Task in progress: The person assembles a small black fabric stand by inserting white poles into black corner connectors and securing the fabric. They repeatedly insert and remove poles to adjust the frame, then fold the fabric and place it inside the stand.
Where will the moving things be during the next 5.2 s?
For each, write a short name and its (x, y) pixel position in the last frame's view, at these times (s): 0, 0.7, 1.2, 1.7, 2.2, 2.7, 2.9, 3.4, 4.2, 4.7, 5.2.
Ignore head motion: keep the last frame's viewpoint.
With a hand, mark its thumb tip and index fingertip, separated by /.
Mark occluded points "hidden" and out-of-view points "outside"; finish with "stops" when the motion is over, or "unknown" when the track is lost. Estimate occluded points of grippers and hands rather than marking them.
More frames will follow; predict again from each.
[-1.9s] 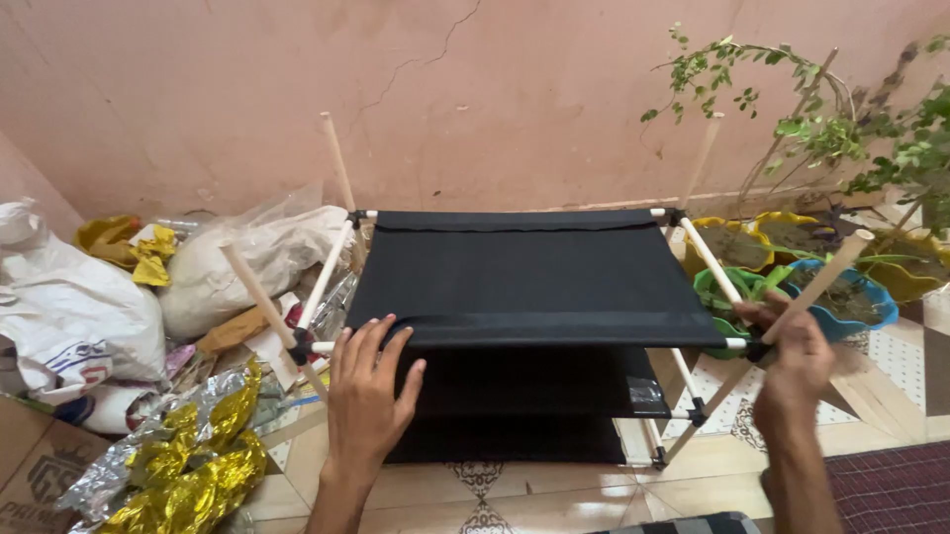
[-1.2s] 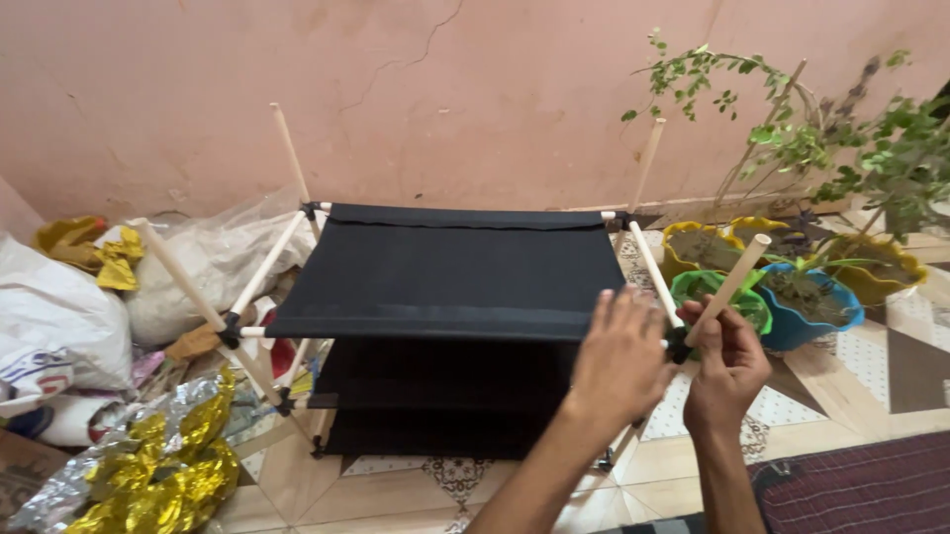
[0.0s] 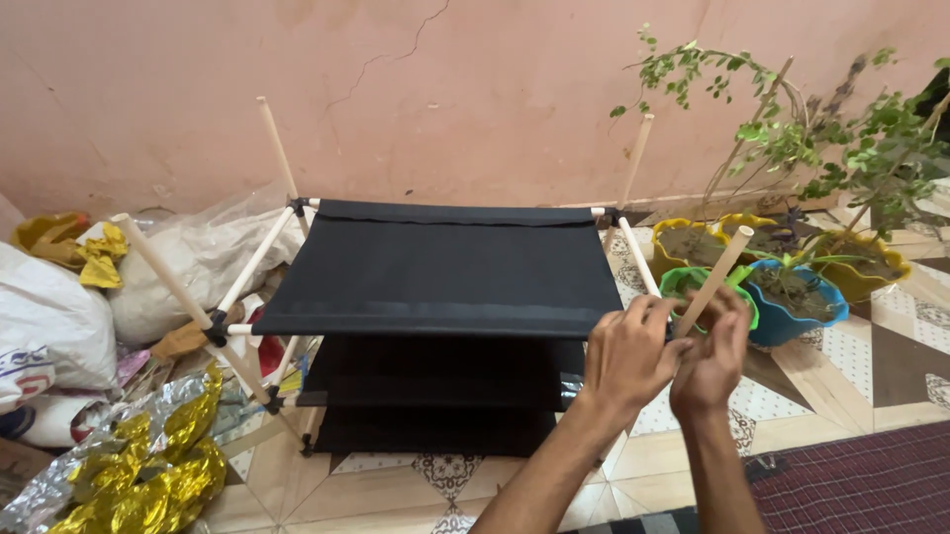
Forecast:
short white pole: (712, 282) (709, 285) (696, 275) (740, 143) (480, 287) (165, 386) (211, 386) (235, 396) (267, 410) stops
short white pole: (165, 271) (165, 271) (165, 271) (165, 271) (165, 271) (165, 271) (165, 271) (167, 330) (196, 333) (209, 322) (202, 325)
left hand: (691, 339)/(677, 306) (711, 299)/(718, 295) (695, 256)/(714, 295) (707, 126)/(728, 198) (499, 269)/(526, 269) (221, 374)/(236, 363) (262, 373)/(262, 361) (312, 400)/(315, 389) (305, 399)/(324, 402) (316, 398)/(320, 414) (308, 394)/(324, 405)
right hand: (739, 316)/(718, 291) (677, 346)/(687, 322) (662, 348)/(648, 345) (669, 331)/(650, 310) (675, 316)/(663, 315) (664, 296)/(680, 288) (467, 318)/(466, 301) (203, 339)/(243, 371) (232, 339)/(280, 353) (237, 303)/(265, 362) (230, 322)/(275, 351)

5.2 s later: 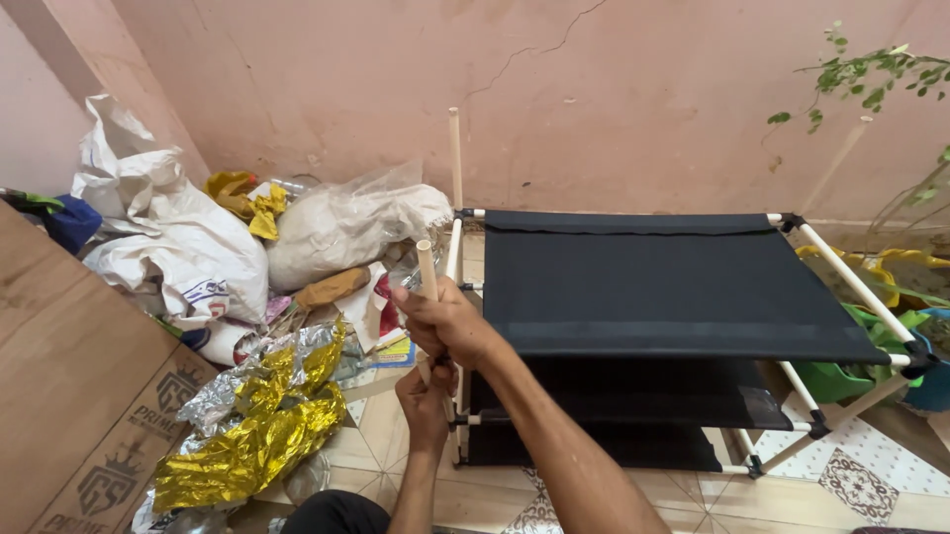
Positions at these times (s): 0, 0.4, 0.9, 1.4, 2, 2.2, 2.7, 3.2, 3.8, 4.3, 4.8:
black fabric shelf stand: (641, 328) (641, 328) (641, 328) (641, 328) (641, 328) (641, 328) (657, 326) (630, 310) (631, 299) (709, 293) (672, 303)
short white pole: (421, 369) (420, 366) (421, 366) (416, 368) (589, 433) (619, 441) (747, 488) (841, 463) (795, 457) (734, 498) (538, 447)
short white pole: (432, 297) (426, 292) (428, 281) (514, 241) (620, 420) (642, 422) (764, 476) (856, 454) (801, 438) (733, 482) (545, 432)
left hand: (439, 364)/(449, 378) (439, 364)/(447, 374) (438, 359)/(446, 369) (434, 359)/(446, 358) (608, 437)/(612, 409) (644, 451)/(638, 436) (456, 340)/(421, 328) (429, 298)/(395, 306) (498, 269)/(485, 247) (584, 263)/(555, 241) (560, 348)/(556, 324)
right hand: (400, 289)/(430, 322) (397, 279)/(422, 323) (403, 268)/(421, 318) (495, 236)/(495, 288) (607, 432)/(584, 410) (633, 461)/(603, 428) (704, 466)/(710, 480) (792, 443)/(844, 428) (772, 444)/(769, 454) (709, 477)/(714, 472) (545, 463)/(533, 413)

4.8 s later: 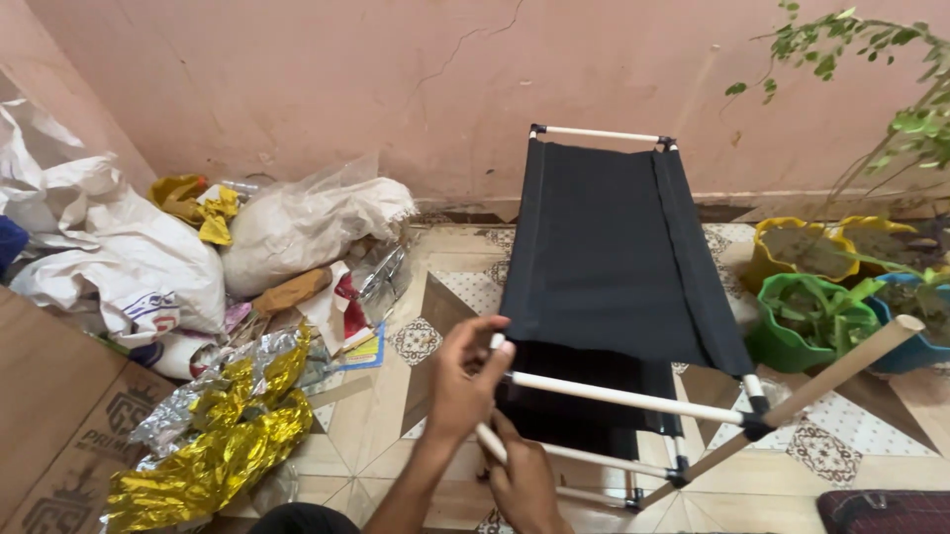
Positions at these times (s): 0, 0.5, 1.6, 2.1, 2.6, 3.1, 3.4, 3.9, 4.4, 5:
black fabric shelf stand: (612, 297) (548, 323) stops
short white pole: (497, 448) (708, 475) (667, 468) (661, 477) (659, 478) (665, 486) (662, 484) (663, 471) (750, 526) (748, 504)
short white pole: (493, 439) (708, 461) (662, 450) (656, 458) (656, 460) (663, 466) (666, 464) (660, 453) (738, 511) (744, 486)
short white pole: (839, 371) (839, 371) (675, 383) (668, 383) (674, 378) (686, 388) (685, 383) (636, 314) (657, 454) (712, 444)
left hand: (508, 348)/(503, 322) (406, 329)/(404, 314) (678, 369)/(682, 421) (675, 367)/(675, 421) (671, 366)/(672, 419) (691, 371)/(691, 427) (692, 381)/(688, 432) (627, 318)/(666, 370) (677, 439)/(707, 447) (651, 472)/(648, 460)
right hand: (505, 464)/(492, 413) (626, 447)/(663, 427) (625, 451)/(621, 443) (610, 459)/(612, 462) (607, 456)/(609, 463) (609, 461)/(607, 459) (623, 465)/(624, 449) (609, 454)/(606, 422) (690, 499)/(678, 458) (690, 474)/(682, 464)

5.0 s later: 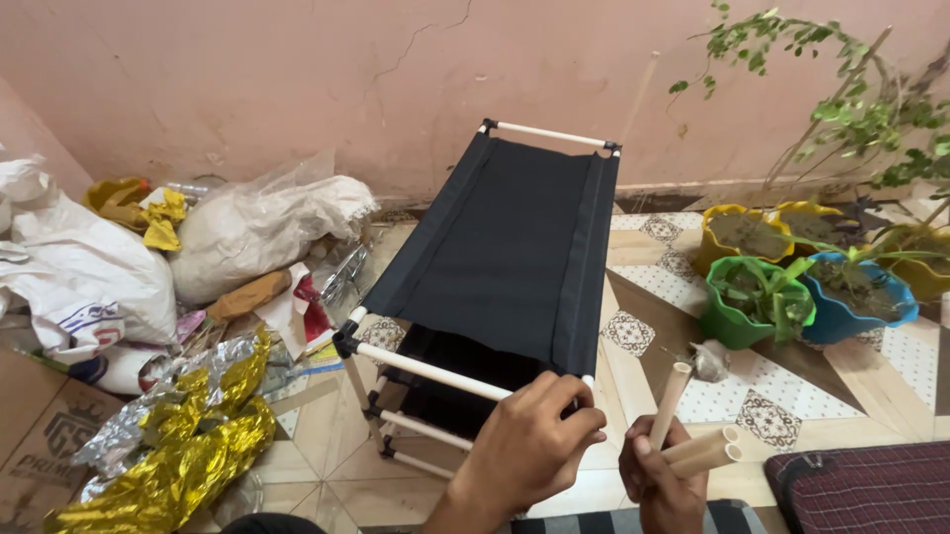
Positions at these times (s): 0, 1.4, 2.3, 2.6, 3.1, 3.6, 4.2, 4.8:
black fabric shelf stand: (494, 303) (494, 303) (494, 303) (494, 303) (494, 303) (493, 293) (515, 291) (462, 297)
short white pole: (695, 464) (633, 451) (622, 446) (624, 446) (625, 445) (663, 447) (678, 447) (729, 454)
short white pole: (690, 448) (629, 439) (619, 434) (620, 434) (620, 433) (659, 434) (672, 433) (725, 441)
short white pole: (667, 414) (605, 413) (597, 409) (596, 411) (598, 410) (642, 409) (659, 410) (722, 425)
left hand: (599, 438)/(596, 427) (579, 395)/(583, 399) (572, 382)/(567, 397) (474, 338)/(469, 361) (392, 322)/(366, 303) (601, 383)/(565, 386) (480, 406)/(460, 392) (262, 348)/(245, 343)
right hand: (642, 441)/(635, 433) (567, 433)/(577, 409) (564, 423)/(567, 411) (563, 427)/(568, 418) (560, 427)/(567, 422) (614, 421)/(605, 411) (632, 415)/(621, 407) (684, 409)/(676, 401)

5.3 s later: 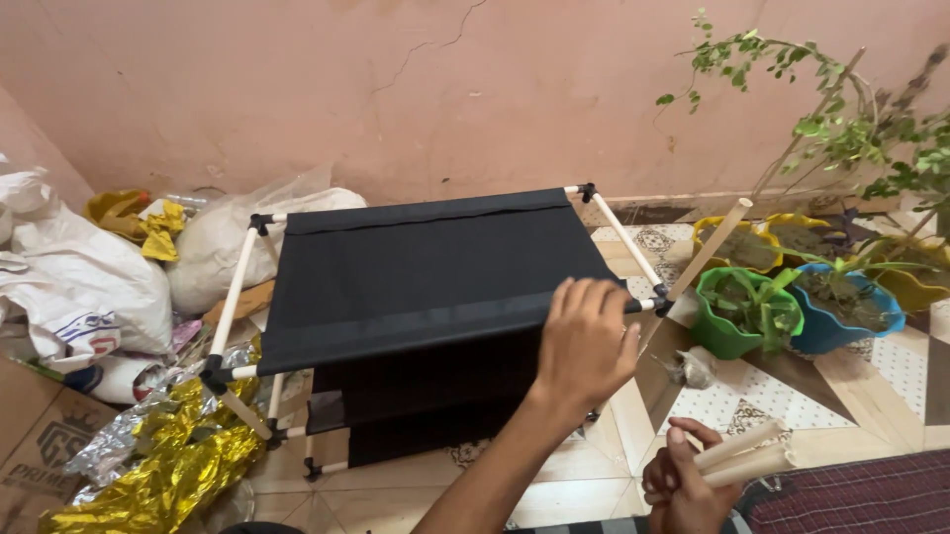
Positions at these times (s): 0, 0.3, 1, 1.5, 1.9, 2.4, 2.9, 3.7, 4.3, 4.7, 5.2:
black fabric shelf stand: (442, 319) (438, 320) (438, 331) stops
short white pole: (730, 473) (736, 473) (770, 419) (737, 397) (751, 387) (735, 376) (747, 368) (739, 370) (854, 346) (741, 423) (628, 443)
short white pole: (727, 463) (733, 463) (776, 396) (727, 383) (736, 373) (725, 362) (732, 360) (727, 358) (844, 330) (735, 409) (625, 431)
short white pole: (724, 449) (727, 449) (795, 413) (754, 377) (768, 370) (756, 362) (757, 349) (760, 353) (871, 337) (753, 411) (634, 429)
short white pole: (710, 249) (710, 249) (710, 249) (726, 366) (724, 364) (742, 348) (736, 341) (743, 344) (831, 323) (731, 399) (625, 420)
left hand: (635, 325)/(622, 297) (652, 322)/(637, 312) (633, 418)/(622, 406) (631, 417)/(620, 403) (633, 414)/(620, 403) (663, 432)/(635, 417) (661, 432)/(630, 421) (662, 427)/(638, 417) (666, 431)/(636, 420) (615, 423)/(625, 368) (670, 454)/(686, 405)
right hand: (673, 431)/(676, 425) (673, 431)/(675, 427) (692, 366)/(716, 372) (701, 349)/(699, 365) (696, 338)/(681, 366) (683, 344)/(694, 388) (681, 363)/(707, 390) (679, 342)/(695, 386) (778, 338)/(785, 375) (676, 428)/(689, 453) (600, 452)/(603, 450)

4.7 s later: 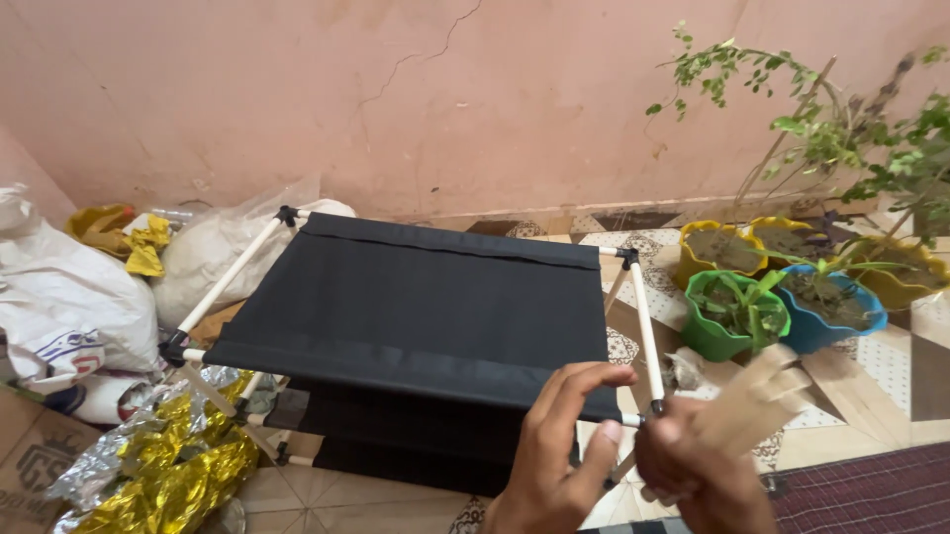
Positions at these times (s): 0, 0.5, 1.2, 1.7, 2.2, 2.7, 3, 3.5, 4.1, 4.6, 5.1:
black fabric shelf stand: (433, 346) (433, 346) (429, 356) (462, 338) (457, 339) (453, 339) (456, 338) (450, 339) (442, 353) (453, 337) (450, 338)
short white pole: (738, 427) (626, 450) (521, 472) hidden hidden hidden hidden hidden hidden hidden hidden
short white pole: (732, 414) (623, 438) (521, 461) hidden hidden hidden hidden hidden hidden hidden hidden
short white pole: (750, 415) (632, 436) (524, 454) hidden hidden hidden hidden hidden hidden hidden hidden
short white pole: (727, 403) (622, 427) (521, 450) hidden hidden hidden hidden hidden hidden hidden hidden
left hand: (617, 432)/(625, 377) (673, 462)/(687, 413) (464, 408)/(463, 381) (523, 388)/(518, 363) (567, 405)/(563, 369) (663, 394)/(661, 379) (666, 399)/(660, 388) (660, 393)/(657, 389) (663, 403)/(653, 388) (667, 393)/(650, 385) (672, 387)/(641, 391)
right hand: (675, 434)/(688, 459) (599, 460)/(601, 457) (529, 484)/(533, 453) (487, 393)/(493, 374) (693, 424)/(688, 431) (689, 358)/(670, 371) (689, 363)/(672, 377) stops

